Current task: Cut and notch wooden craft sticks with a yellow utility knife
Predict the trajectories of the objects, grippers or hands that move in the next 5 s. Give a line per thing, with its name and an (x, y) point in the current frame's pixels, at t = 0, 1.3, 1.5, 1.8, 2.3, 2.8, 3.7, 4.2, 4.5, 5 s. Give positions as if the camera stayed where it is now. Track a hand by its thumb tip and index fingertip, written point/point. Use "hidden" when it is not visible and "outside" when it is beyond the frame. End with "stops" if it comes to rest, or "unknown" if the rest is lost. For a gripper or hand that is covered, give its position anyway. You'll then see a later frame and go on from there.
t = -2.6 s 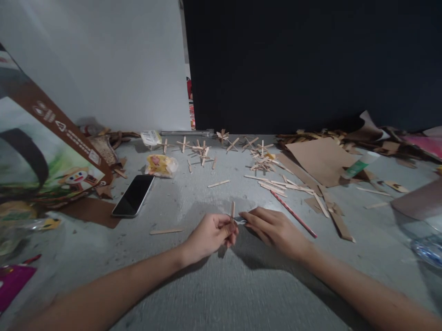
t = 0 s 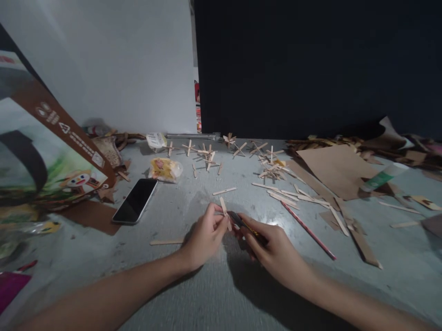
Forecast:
yellow and black utility knife: (253, 234) (252, 241) (252, 241) (256, 254) (249, 251) (249, 254) (259, 238) (262, 232) stops
wooden craft stick: (226, 213) (229, 216) (229, 216) (228, 217) (226, 213) (225, 213) (221, 213) (238, 240) stops
left hand: (233, 215)/(227, 216) (232, 210)/(229, 220) (232, 209)/(229, 221) (231, 212)/(227, 222) (227, 210)/(223, 220) (225, 210)/(222, 220) (226, 206)/(222, 217) (245, 227)/(237, 238) (246, 239)/(238, 238) (243, 246)/(240, 236)
right hand: (242, 229)/(228, 226) (243, 233)/(231, 220) (242, 233)/(232, 219) (241, 231)/(227, 224) (239, 244)/(229, 213) (238, 235)/(222, 223) (249, 221)/(241, 220) (241, 233)/(242, 228) (243, 229)/(241, 215) (248, 228)/(241, 215)

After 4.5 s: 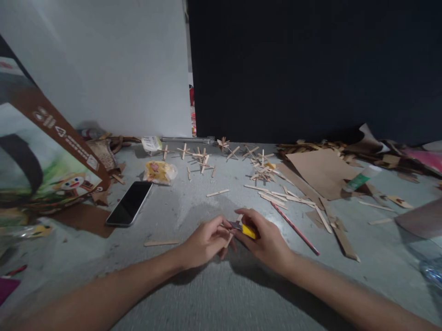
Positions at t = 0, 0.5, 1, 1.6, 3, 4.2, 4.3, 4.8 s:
wooden craft stick: (229, 242) (228, 240) (229, 240) (229, 237) (227, 227) (223, 217) (223, 215) (216, 206)
left hand: (237, 238)/(230, 238) (234, 245)/(231, 236) (231, 246)/(234, 232) (230, 248)/(233, 236) (235, 227)/(232, 230) (236, 224)/(233, 226) (235, 223)/(231, 226) (225, 213)/(221, 218)
right hand: (235, 229)/(233, 215) (239, 228)/(233, 216) (240, 231)/(232, 215) (242, 230)/(231, 225) (237, 226)/(236, 224) (230, 225)/(241, 237) (229, 227)/(242, 237) (241, 226)/(241, 226)

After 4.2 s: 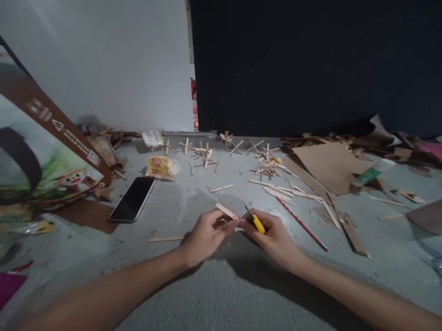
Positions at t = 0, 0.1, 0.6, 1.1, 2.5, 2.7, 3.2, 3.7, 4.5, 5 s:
yellow and black utility knife: (259, 224) (257, 225) (259, 222) (253, 226) (254, 242) (256, 247) (254, 248) (258, 221) (256, 226) (254, 224)
wooden craft stick: (229, 212) (228, 211) (221, 201) (227, 205) (227, 209) (226, 210) (225, 209) (228, 206) (235, 214) (234, 214)
left hand: (242, 220)/(238, 222) (241, 219)/(237, 221) (231, 208)/(226, 213) (231, 213)/(230, 217) (229, 215)/(229, 225) (229, 215)/(228, 224) (228, 215)/(226, 224) (233, 214)/(230, 221) (237, 226)/(236, 228) (236, 226)/(236, 227)
right hand: (236, 221)/(247, 233) (235, 223)/(248, 233) (247, 222)/(248, 221) (245, 223)/(233, 213) (237, 229)/(240, 243) (235, 227)/(242, 244) (235, 223)/(240, 243) (242, 218)/(244, 229) (239, 220)/(238, 227) (238, 219)/(239, 226)

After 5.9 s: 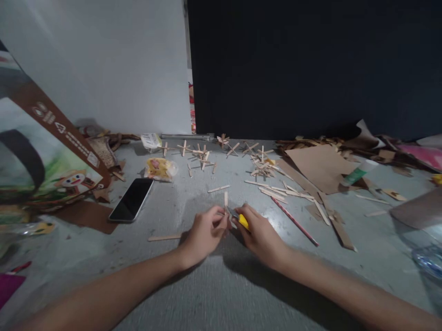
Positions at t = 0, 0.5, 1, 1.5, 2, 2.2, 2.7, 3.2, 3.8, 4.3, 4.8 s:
yellow and black utility knife: (245, 222) (247, 216) (245, 222) (245, 225) (246, 228) (245, 230) (244, 234) (248, 247) (251, 213) (262, 208) (250, 224)
wooden craft stick: (227, 208) (220, 203) (220, 204) (220, 207) (221, 208) (221, 209) (221, 208) (220, 209) (229, 220) (237, 213) (223, 211)
left hand: (231, 217)/(229, 221) (227, 207)/(221, 207) (225, 210)/(219, 211) (224, 214)/(220, 213) (224, 216)/(221, 214) (224, 217)/(222, 215) (223, 217)/(222, 215) (222, 216)/(220, 214) (233, 224)/(229, 223) (237, 225)/(233, 226) (233, 213)/(233, 216)
right hand: (236, 221)/(231, 219) (236, 214)/(237, 212) (235, 220)/(233, 226) (235, 222)/(230, 228) (234, 224)/(230, 230) (234, 227)/(230, 233) (234, 227)/(231, 236) (227, 221)/(231, 230) (229, 220)/(237, 218) (243, 201)/(243, 207) (233, 212)/(238, 225)

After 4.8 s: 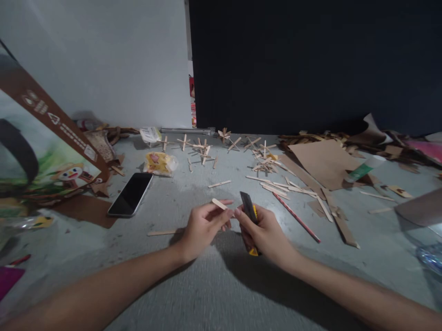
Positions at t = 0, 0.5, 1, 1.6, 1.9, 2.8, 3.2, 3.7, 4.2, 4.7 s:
yellow and black utility knife: (251, 220) (249, 210) (245, 216) (243, 215) (244, 217) (246, 220) (249, 220) (249, 213) (247, 213) (252, 202)
wooden craft stick: (223, 207) (216, 198) (222, 197) (224, 201) (224, 204) (223, 206) (224, 206) (223, 202) stops
left hand: (234, 209)/(234, 211) (225, 199)/(224, 209) (225, 203)/(226, 212) (222, 206)/(227, 211) (221, 208)/(227, 215) (221, 209)/(225, 217) (222, 208)/(223, 219) (225, 203)/(226, 214) (225, 204)/(225, 214) (224, 203)/(227, 210)
right hand: (233, 207)/(239, 220) (240, 213)/(242, 210) (246, 218)/(232, 206) (242, 219)/(231, 206) (240, 220)/(230, 209) (239, 221)/(232, 210) (243, 223)/(234, 211) (244, 219)/(234, 207) (245, 212)/(237, 206) (250, 205)/(243, 200)

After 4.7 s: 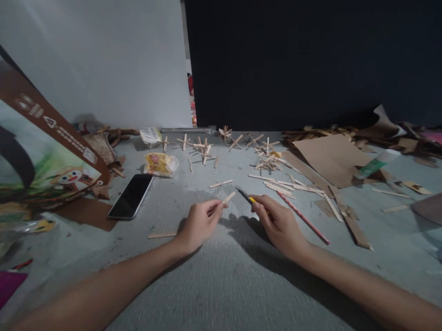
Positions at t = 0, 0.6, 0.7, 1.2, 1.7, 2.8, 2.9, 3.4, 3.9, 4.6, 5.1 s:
yellow and black utility knife: (254, 202) (249, 213) (245, 213) (240, 221) (241, 222) (251, 207) (254, 200) (255, 198) (251, 209) (245, 220) (248, 224)
wooden craft stick: (224, 202) (221, 208) (219, 207) (220, 206) (221, 206) (217, 200) (223, 202) (236, 217) (224, 207) stops
left hand: (225, 204)/(228, 211) (218, 207)/(221, 210) (217, 207)/(221, 210) (217, 207)/(222, 209) (218, 206)/(223, 209) (217, 201)/(217, 206) (222, 206)/(221, 212) (233, 216)/(235, 220) (220, 206)/(225, 209) stops
right hand: (252, 206)/(245, 201) (249, 223)/(239, 202) (248, 225)/(235, 204) (246, 230)/(232, 209) (251, 238)/(229, 209) (247, 213)/(240, 200) (247, 206)/(245, 208) (242, 203)/(253, 213) (254, 214)/(242, 197) (250, 227)/(233, 208) (260, 232)/(231, 209)

